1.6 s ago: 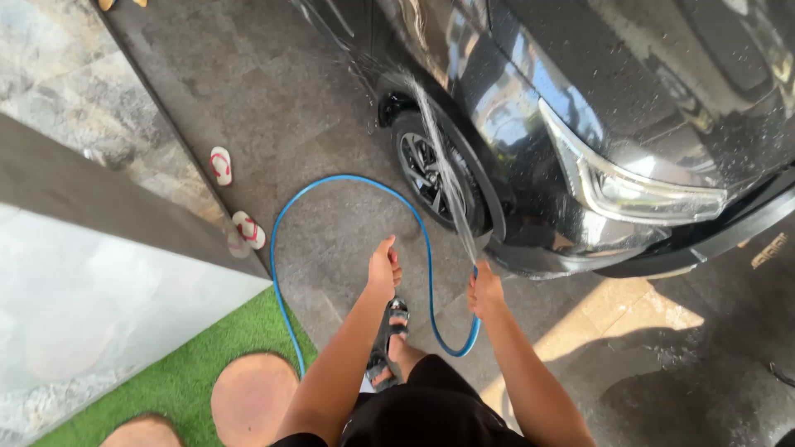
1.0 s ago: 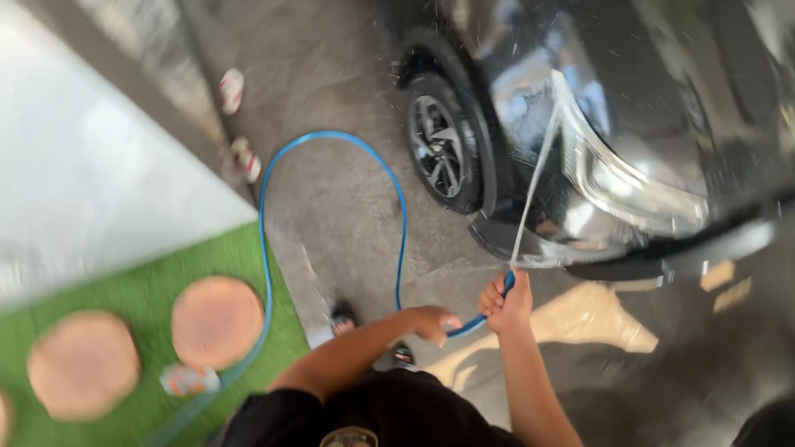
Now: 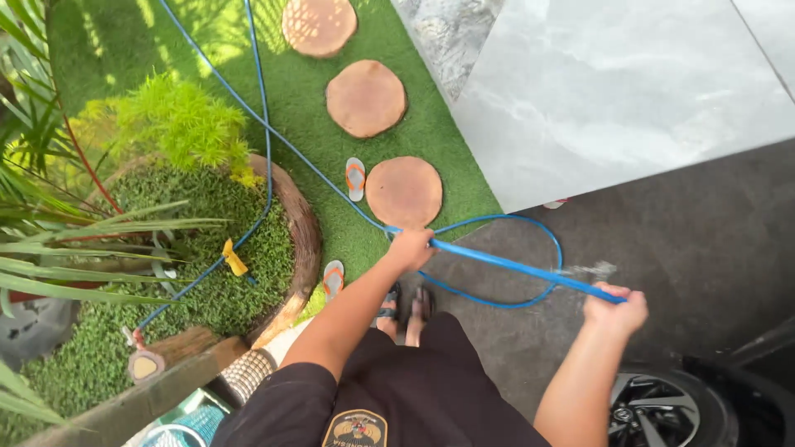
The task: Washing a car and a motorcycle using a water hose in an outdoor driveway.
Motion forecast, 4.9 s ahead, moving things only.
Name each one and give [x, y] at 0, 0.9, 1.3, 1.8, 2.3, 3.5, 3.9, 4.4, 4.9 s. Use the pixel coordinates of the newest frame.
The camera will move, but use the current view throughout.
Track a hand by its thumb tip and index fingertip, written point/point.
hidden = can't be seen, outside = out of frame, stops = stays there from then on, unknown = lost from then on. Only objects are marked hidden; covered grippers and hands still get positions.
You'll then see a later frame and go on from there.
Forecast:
blue garden hose: [509, 264] [300, 34] [300, 34] [300, 34] [300, 34] [300, 34] [300, 34] [300, 34] outside
left hand: [437, 252]/[429, 245] [411, 170]/[405, 170] [356, 54]/[353, 58] outside outside outside outside outside outside
right hand: [641, 295]/[628, 293] [528, 214]/[519, 217] [458, 97]/[457, 102] outside outside outside outside outside outside

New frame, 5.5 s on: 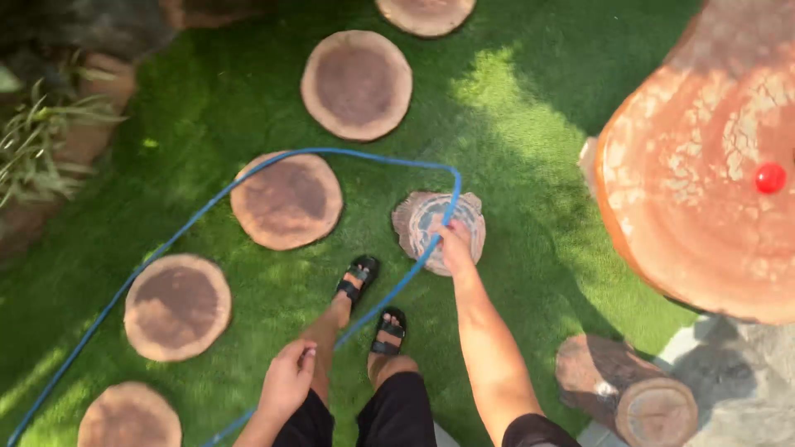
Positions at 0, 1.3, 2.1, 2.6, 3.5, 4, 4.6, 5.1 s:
blue garden hose: [441, 230] outside outside outside outside outside outside outside
left hand: [310, 345]/[311, 339] outside outside outside outside outside outside outside
right hand: [437, 219]/[438, 213] [135, 434]/[142, 412] outside outside outside outside outside outside

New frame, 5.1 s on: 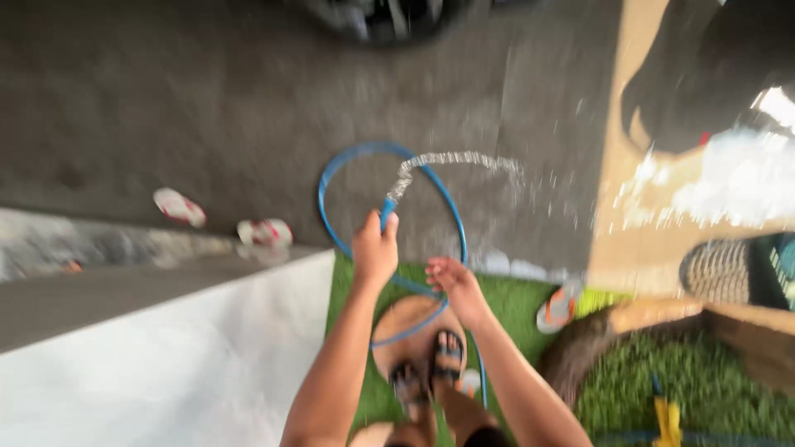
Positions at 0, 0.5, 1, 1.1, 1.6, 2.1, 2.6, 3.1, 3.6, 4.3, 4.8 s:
blue garden hose: [457, 223] [491, 283] [490, 292] [487, 287] [592, 70] outside outside outside [725, 147] outside outside
left hand: [394, 215]/[386, 227] [499, 245]/[472, 210] [392, 14]/outside [379, 1]/outside outside outside outside outside outside outside outside
right hand: [436, 268]/[429, 259] [566, 119]/[524, 131] [445, 60]/[429, 124] [464, 41]/[446, 109] outside outside outside outside outside outside outside

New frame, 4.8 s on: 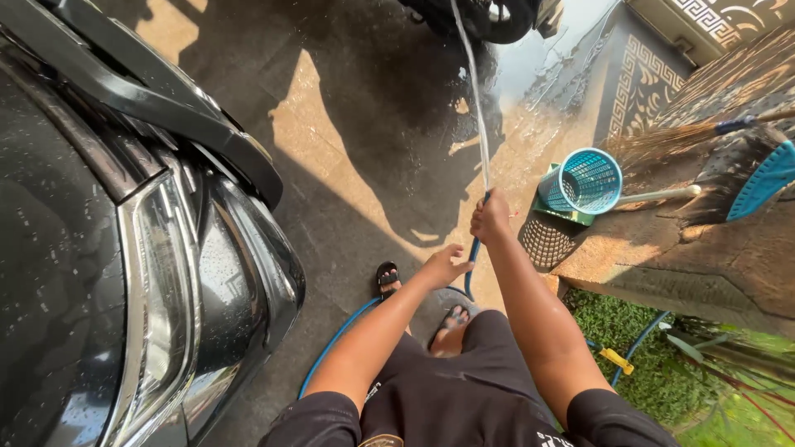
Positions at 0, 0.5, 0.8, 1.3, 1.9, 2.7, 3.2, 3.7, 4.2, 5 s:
blue garden hose: [472, 261] [494, 223] [519, 202] [499, 171] [453, 160] [454, 170] [442, 175] [445, 175] [449, 173] [452, 176]
left hand: [473, 265]/[462, 248] [495, 242]/[490, 243] [524, 221]/[514, 223] [501, 186]/[493, 189] [460, 175]/[455, 178] [458, 190]/[453, 191] [449, 195]/[449, 204] stops
right hand: [492, 192]/[485, 208] [500, 159]/[499, 178] [517, 140]/[517, 156] [499, 114]/[500, 128] [466, 93]/[463, 106] [464, 111]/[462, 122] [444, 119]/[443, 130] [460, 119]/[457, 130] [466, 117]/[463, 128] [471, 126]/[465, 134]

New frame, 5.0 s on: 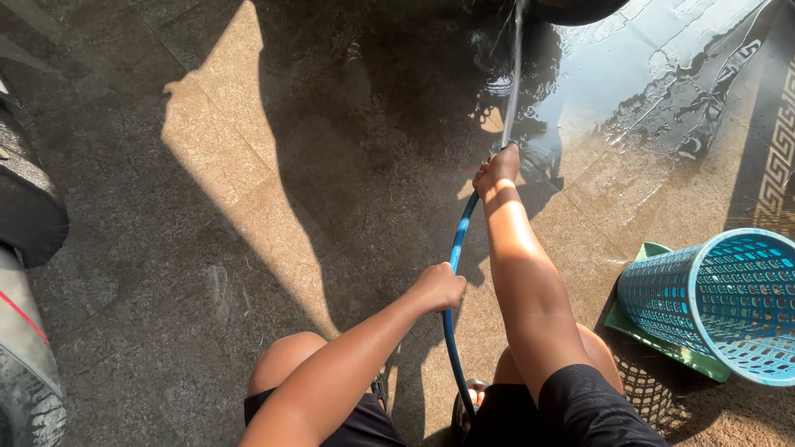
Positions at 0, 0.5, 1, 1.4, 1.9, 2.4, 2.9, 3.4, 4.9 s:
blue garden hose: [458, 240] [462, 230] [464, 217] [464, 224] [450, 231] [436, 232] [436, 232] [438, 232] [437, 222]
left hand: [453, 285]/[446, 286] [459, 275]/[450, 276] [462, 265]/[452, 263] [468, 279]/[459, 277] [458, 288]/[451, 290] [445, 288]/[438, 285] [444, 291]/[441, 288] [447, 293]/[441, 285] [442, 280]/[435, 268]
right hand: [512, 146]/[497, 159] [521, 113]/[508, 134] [524, 94]/[511, 119] [488, 101]/[482, 127] [454, 120]/[451, 142] [432, 121]/[433, 141] [428, 122]/[430, 146] [429, 126]/[431, 148] [443, 104]/[439, 130]

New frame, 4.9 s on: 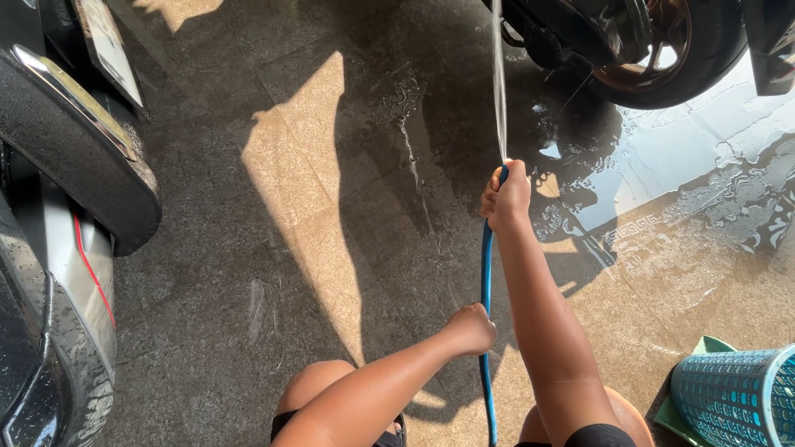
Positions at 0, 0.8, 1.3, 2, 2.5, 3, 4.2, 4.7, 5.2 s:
blue garden hose: [486, 271] [487, 267] [489, 269] [494, 268] [516, 267] [515, 275] [511, 279] [514, 284] [515, 287]
left hand: [482, 331]/[475, 317] [488, 318]/[475, 313] [488, 320]/[475, 312] [483, 321]/[475, 310] [495, 320]/[486, 317] [499, 330]/[489, 321] [496, 334]/[485, 319] [499, 336]/[490, 321] [501, 338]/[493, 327]
right hand: [509, 162]/[501, 184] [513, 160]/[504, 187] [512, 158]/[503, 186] [545, 159]/[532, 183] [619, 175]/[596, 191] [594, 176]/[576, 193] [582, 183]/[567, 202] [592, 201]/[577, 213] [591, 206]/[578, 220]

